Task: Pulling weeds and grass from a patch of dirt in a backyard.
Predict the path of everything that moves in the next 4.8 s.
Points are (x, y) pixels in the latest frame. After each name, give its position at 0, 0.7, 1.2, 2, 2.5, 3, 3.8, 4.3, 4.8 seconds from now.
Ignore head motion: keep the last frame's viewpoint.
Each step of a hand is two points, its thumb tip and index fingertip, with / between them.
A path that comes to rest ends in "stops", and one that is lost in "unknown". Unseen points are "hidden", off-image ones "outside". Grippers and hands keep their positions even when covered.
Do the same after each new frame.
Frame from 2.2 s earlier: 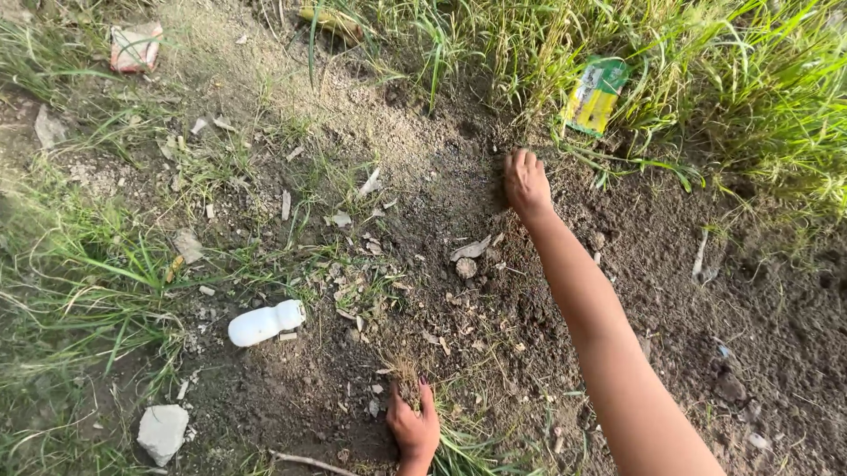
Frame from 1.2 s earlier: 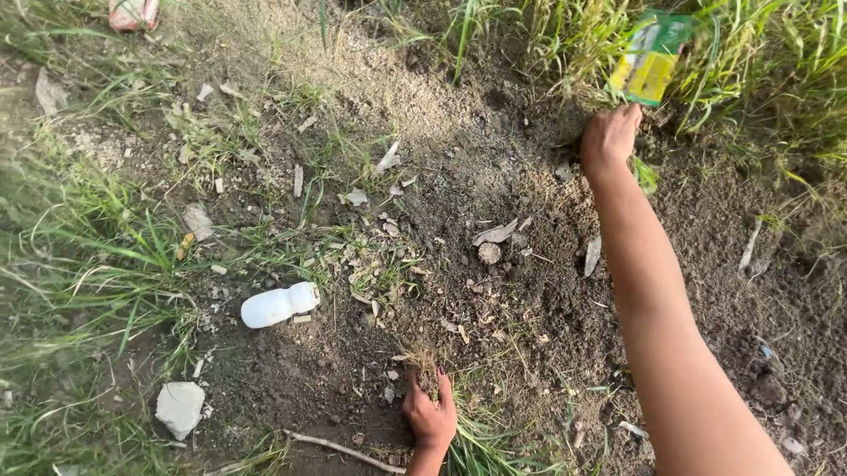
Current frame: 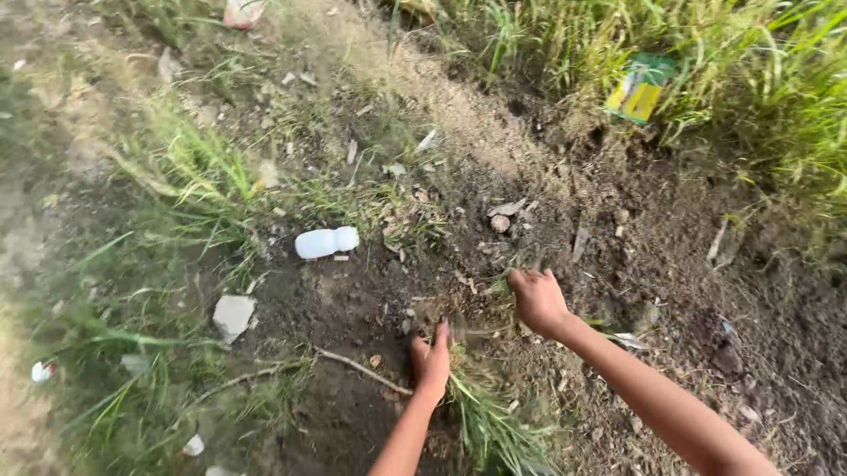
bundle of long grass with roots: (476, 403) outside outside hidden hidden hidden hidden hidden hidden
left hand: (442, 323)/(431, 338) (337, 458)/(312, 467) outside outside outside outside outside outside outside
right hand: (520, 298)/(516, 288) outside/(351, 460) outside outside outside outside outside outside outside

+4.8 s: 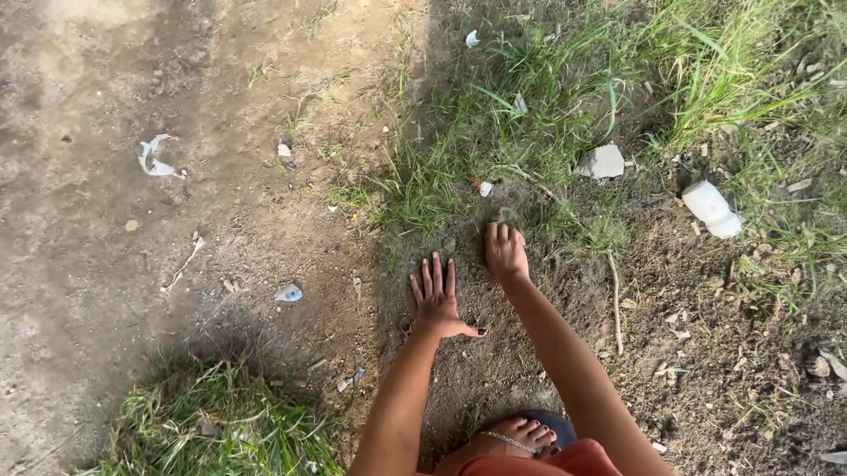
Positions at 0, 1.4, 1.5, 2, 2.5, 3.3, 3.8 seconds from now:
tuft of fine grass and weeds: (508, 219) (534, 258) (544, 242) (560, 225) (541, 245) (555, 265) (577, 233)
right hand: (495, 253)/(493, 219) (513, 286)/(515, 266) (522, 273)/(521, 252) (536, 255)/(538, 225) (514, 282)/(514, 263) (520, 288)/(521, 276) (540, 255)/(546, 231)

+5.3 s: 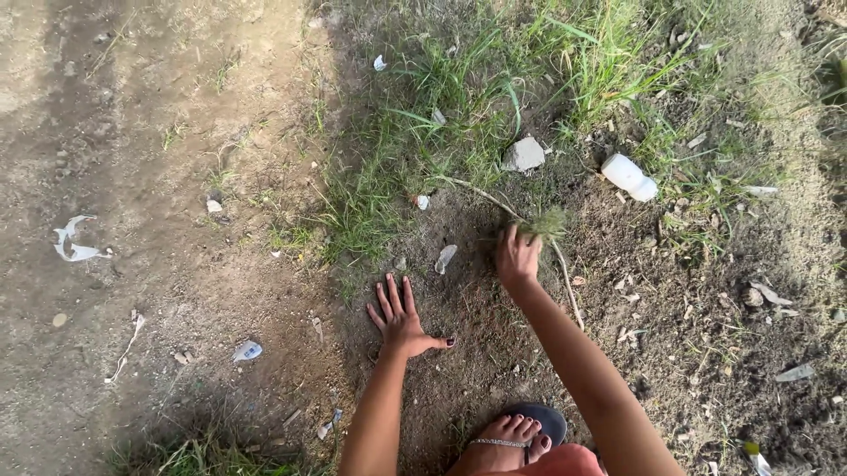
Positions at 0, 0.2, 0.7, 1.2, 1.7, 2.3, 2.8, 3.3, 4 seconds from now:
long thin bent stick: (551, 242) (551, 242) (551, 242) (551, 242) (551, 242) (540, 226) (609, 231) (697, 237) (697, 237)
tuft of fine grass and weeds: (543, 226) (546, 226) (534, 258) (558, 228) (539, 239) (531, 233) (695, 248) (571, 231) (585, 259)
right hand: (504, 251)/(509, 228) (514, 252)/(522, 238) (507, 286)/(507, 260) (530, 258)/(533, 231) (531, 248)/(533, 241) (541, 233)/(536, 208) (659, 229)/(676, 225) (536, 239)/(547, 219) (549, 256)/(555, 230)

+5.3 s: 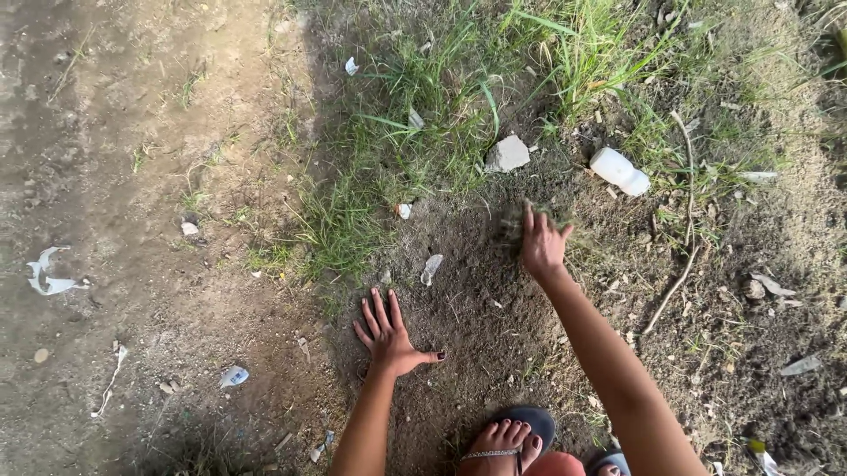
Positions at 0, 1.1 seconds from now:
tuft of fine grass and weeds: (545, 225) (486, 221)
right hand: (525, 239)/(530, 205) (462, 252)/(460, 230)

